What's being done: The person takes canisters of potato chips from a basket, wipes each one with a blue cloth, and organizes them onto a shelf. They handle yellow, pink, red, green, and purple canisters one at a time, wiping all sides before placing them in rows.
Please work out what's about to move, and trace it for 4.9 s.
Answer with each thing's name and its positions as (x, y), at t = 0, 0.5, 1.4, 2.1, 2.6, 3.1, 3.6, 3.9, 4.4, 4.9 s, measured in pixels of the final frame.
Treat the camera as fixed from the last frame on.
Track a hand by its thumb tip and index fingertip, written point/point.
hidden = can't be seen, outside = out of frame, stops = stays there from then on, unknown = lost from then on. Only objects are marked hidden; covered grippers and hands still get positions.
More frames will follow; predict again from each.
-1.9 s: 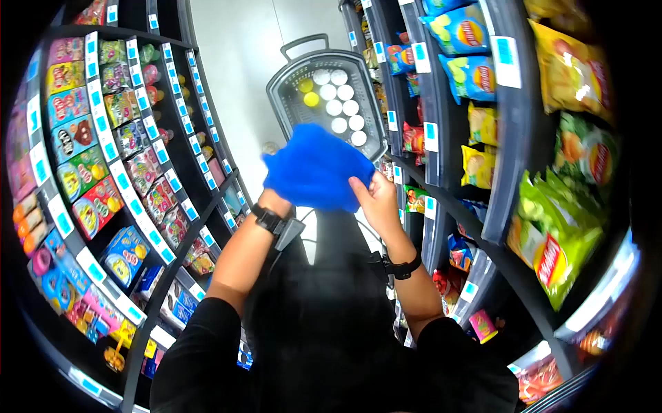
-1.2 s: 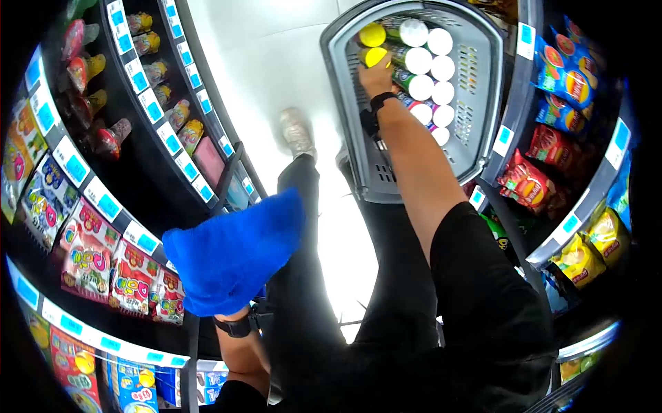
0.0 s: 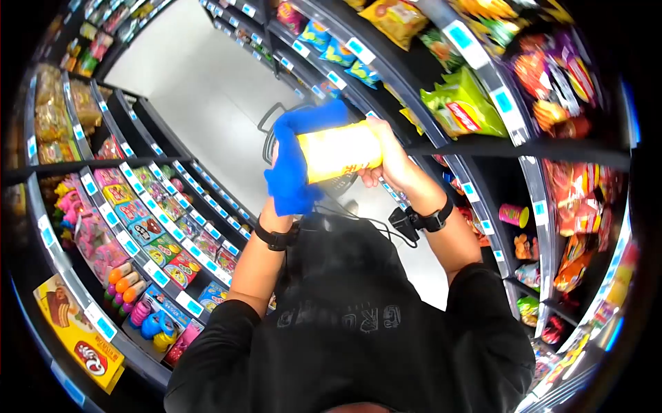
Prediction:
blue cloth: (290, 160) (472, 232) (500, 216) (484, 242) (497, 273) (530, 330) (511, 344) (526, 332) (537, 290) (538, 268)
yellow Lay's chip canister: (339, 151) (485, 195) (502, 219) (459, 256) (486, 280) (503, 334) (516, 333) (523, 346) hidden hidden
left hand: (308, 141)/(318, 115) (483, 237)/(490, 181) (513, 231)/(514, 204) (501, 239)/(500, 220) (511, 270)/(510, 264) (534, 334)/(534, 321) (513, 350)/(518, 333) (533, 335)/(529, 327) (546, 288)/(542, 285) (546, 269)/(539, 265)
right hand: (371, 114)/(347, 149) (514, 189)/(494, 193) (500, 264)/(554, 222) (474, 263)/(513, 237) (486, 323)/(519, 296) (490, 352)/(527, 337) (506, 370)/(535, 348) (527, 362)/(544, 346) unknown

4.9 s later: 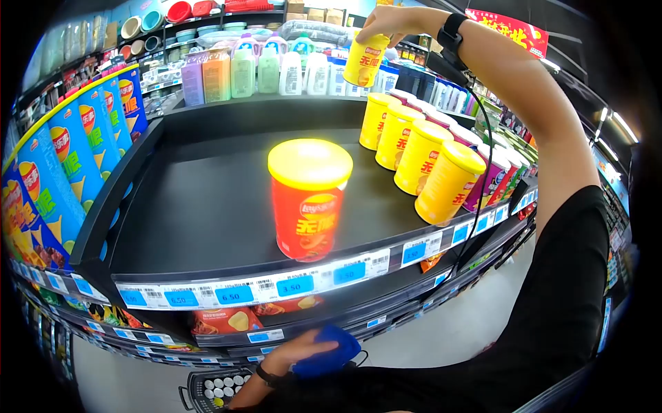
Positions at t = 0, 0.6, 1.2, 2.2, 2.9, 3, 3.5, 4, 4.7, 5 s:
blue cloth: (331, 351) (324, 350) (325, 351) (320, 371) outside outside outside outside outside outside
yellow Lay's chip canister: (365, 59) (361, 86) (358, 110) (412, 165) hidden hidden hidden hidden hidden hidden
pink Lay's chip canister: (218, 403) (218, 403) (218, 403) (218, 403) (218, 403) (218, 403) (218, 403) (217, 403) (198, 412) outside
left hand: (336, 344)/(341, 337) (328, 343)/(333, 338) (330, 343)/(333, 338) (299, 350)/(323, 342) outside outside outside outside outside outside
right hand: (357, 39)/(366, 37) (352, 68)/(357, 68) (359, 98)/(359, 93) (499, 120)/(476, 86) unknown

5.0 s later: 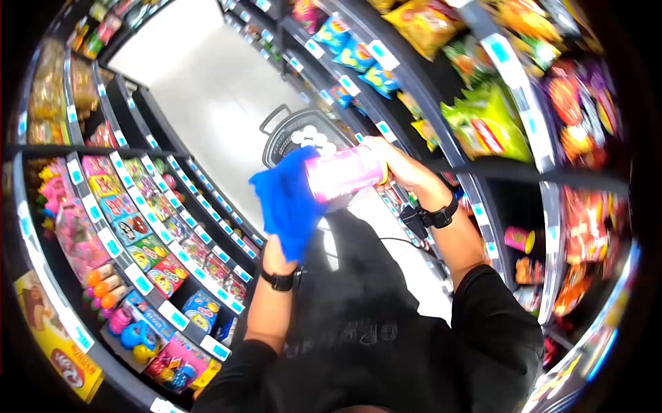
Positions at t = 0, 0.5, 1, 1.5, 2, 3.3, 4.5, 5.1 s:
blue cloth: (287, 201) (481, 298) (535, 324) (541, 360) (543, 357) (499, 361) (518, 366) (530, 328)
pink Lay's chip canister: (344, 172) (517, 280) (542, 328) (554, 352) (561, 348) (511, 357) (526, 349) hidden
left hand: (303, 176)/(309, 158) (505, 251)/(517, 264) (552, 320)/(543, 313) (543, 363)/(554, 347) (540, 356)/(563, 346) (516, 352)/(521, 338) (532, 361)/(530, 348) (542, 315)/(540, 318)
right hand: (366, 137)/(353, 159) (534, 278)/(539, 262) (548, 337)/(552, 323) (569, 356)/(571, 336) (541, 363)/(577, 355) (494, 374)/(526, 376) (526, 358)/(543, 344) unknown

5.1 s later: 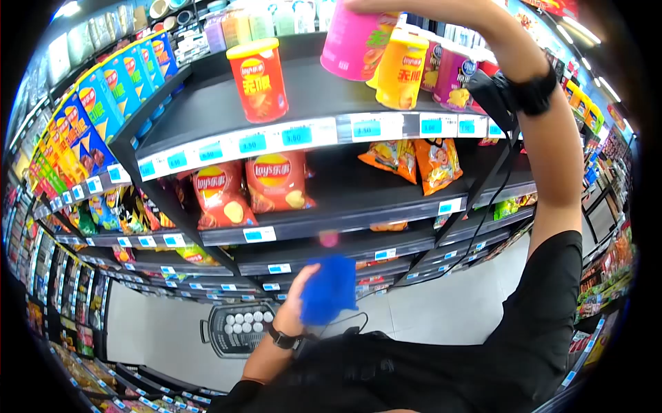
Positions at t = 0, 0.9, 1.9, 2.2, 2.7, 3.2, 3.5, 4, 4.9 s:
blue cloth: (330, 289) (309, 276) (300, 288) (287, 290) (318, 307) (217, 319) (193, 349) (211, 368) (243, 381)
pink Lay's chip canister: (358, 39) (351, 71) stops
short red Lay's chip canister: (259, 82) (258, 82) (299, 77) stops
tall red chip canister with white lid: hidden hidden hidden hidden hidden hidden hidden (219, 330) (249, 333)
left hand: (314, 271)/(337, 266) (310, 285)/(300, 253) (283, 266)/(307, 264) (279, 270)/(289, 265) (320, 309)/(314, 292) (231, 322)/(233, 310) (201, 341)/(193, 328) (217, 360)/(208, 358) (243, 374)/(244, 374)
right hand: (349, 12)/outside (261, 37)/(286, 24) (278, 35)/(302, 14) (411, 200)/(402, 159) (323, 300)/(332, 295) (203, 324)/(208, 323) (195, 339)/(196, 332) (234, 337)/(236, 333) (251, 334)/(249, 324)

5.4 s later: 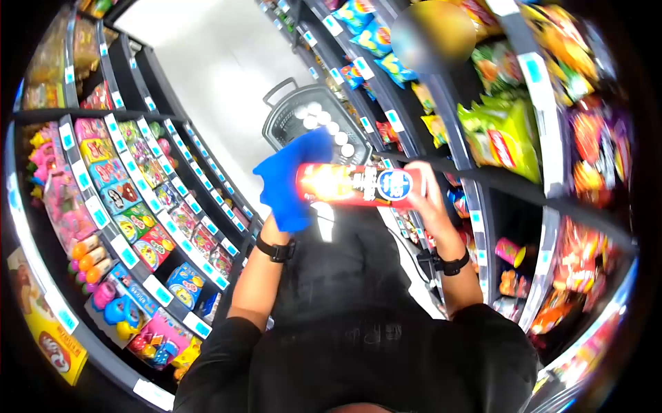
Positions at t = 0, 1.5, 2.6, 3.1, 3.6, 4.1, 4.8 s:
blue cloth: (287, 178) (471, 367) (496, 345) (519, 355) (520, 357) (496, 351) (500, 361)
tall red chip canister with white lid: (357, 185) (487, 350) (496, 313) (483, 339) (489, 336) (512, 317) (508, 320)
left hand: (327, 175)/(316, 146) (481, 376)/(482, 354) (507, 343)/(505, 333) (522, 367)/(532, 342) (535, 355)/(531, 346) (507, 352)/(518, 332) (506, 368)/(512, 344)
right hand: (409, 189)/(411, 167) (500, 365)/(509, 357) (478, 343)/(501, 349) (475, 358)/(497, 359) (476, 363)/(500, 356) (492, 363)/(513, 363) (521, 366)/(534, 350)

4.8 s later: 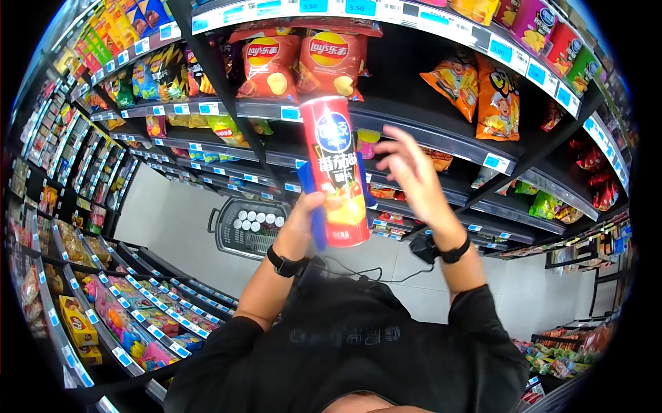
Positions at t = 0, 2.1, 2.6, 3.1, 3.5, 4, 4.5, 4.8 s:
blue cloth: (313, 201) hidden hidden (237, 207) (216, 269) (216, 287) (226, 285) (236, 282)
tall red chip canister with white lid: (336, 171) hidden hidden outside hidden hidden hidden hidden

